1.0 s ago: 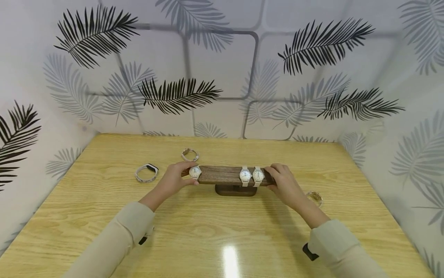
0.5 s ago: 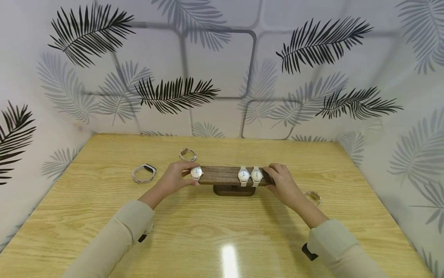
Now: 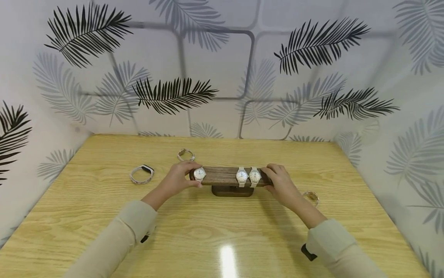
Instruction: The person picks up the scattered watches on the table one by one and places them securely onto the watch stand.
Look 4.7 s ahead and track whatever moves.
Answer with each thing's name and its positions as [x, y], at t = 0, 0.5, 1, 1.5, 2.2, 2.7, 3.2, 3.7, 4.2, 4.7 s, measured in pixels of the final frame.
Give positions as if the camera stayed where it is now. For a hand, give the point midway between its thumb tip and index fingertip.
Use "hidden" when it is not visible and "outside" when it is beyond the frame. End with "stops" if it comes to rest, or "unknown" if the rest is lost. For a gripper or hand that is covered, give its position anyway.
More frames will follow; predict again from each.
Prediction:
cream watch with gold rim: [200, 175] [200, 175] [202, 175] [208, 175] [220, 176] [228, 176] stops
left hand: [205, 173] [205, 173] [207, 174] [213, 174] [224, 175] [232, 175] [232, 174] [218, 171] [211, 173] [211, 173]
right hand: [261, 175] [260, 175] [260, 175] [260, 175] [260, 175] [260, 175] [260, 175] [269, 175] [304, 188] [310, 194]

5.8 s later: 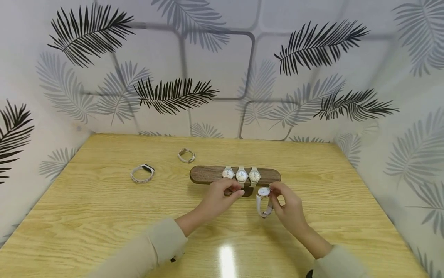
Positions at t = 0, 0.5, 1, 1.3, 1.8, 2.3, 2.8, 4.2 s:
white watch with pale blue dial: [264, 200] [253, 209] [251, 202] [251, 203] [270, 200] [286, 192] [282, 177] [276, 177]
left hand: [244, 187] [248, 199] [247, 195] [247, 197] [231, 189] [208, 174] stops
right hand: [267, 186] [256, 196] [249, 195] [247, 197] [263, 196] [279, 189] [274, 176] [269, 175]

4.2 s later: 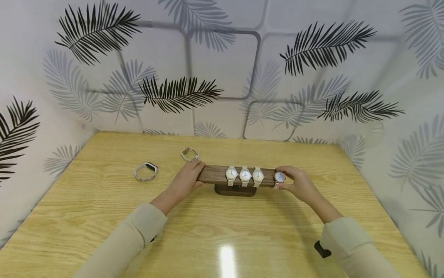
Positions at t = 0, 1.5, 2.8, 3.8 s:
small white watch with rose-gold rim: [190, 154] [190, 154] [190, 155] [193, 166]
left hand: [208, 172] [207, 172] [196, 166] [197, 166]
right hand: [272, 176] [265, 174] [255, 190] [233, 205]

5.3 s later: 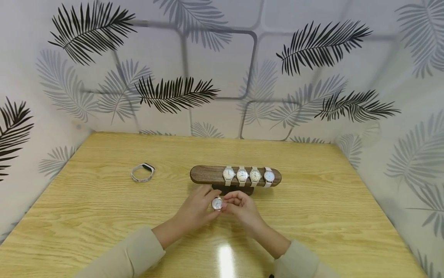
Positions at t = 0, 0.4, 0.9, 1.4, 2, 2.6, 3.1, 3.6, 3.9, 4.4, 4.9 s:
small white watch with rose-gold rim: [217, 204] [219, 205] [193, 192] [179, 174] [187, 172] [195, 173] [202, 173] [215, 175] stops
left hand: [222, 198] [223, 200] [200, 189] [187, 172] [193, 170] [201, 171] [207, 171] [219, 172] [219, 172] [190, 158] [155, 167]
right hand: [223, 198] [229, 196] [262, 174] [267, 175] stops

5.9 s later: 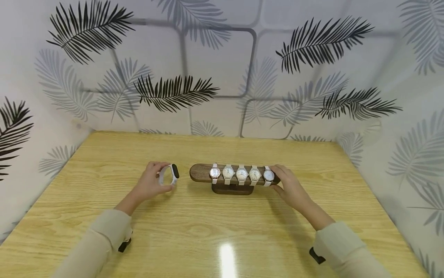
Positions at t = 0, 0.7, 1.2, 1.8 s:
white fitness band with black screen: [169, 175] [177, 177] [182, 176] [191, 173]
left hand: [177, 172] [184, 174] [188, 174] [197, 170]

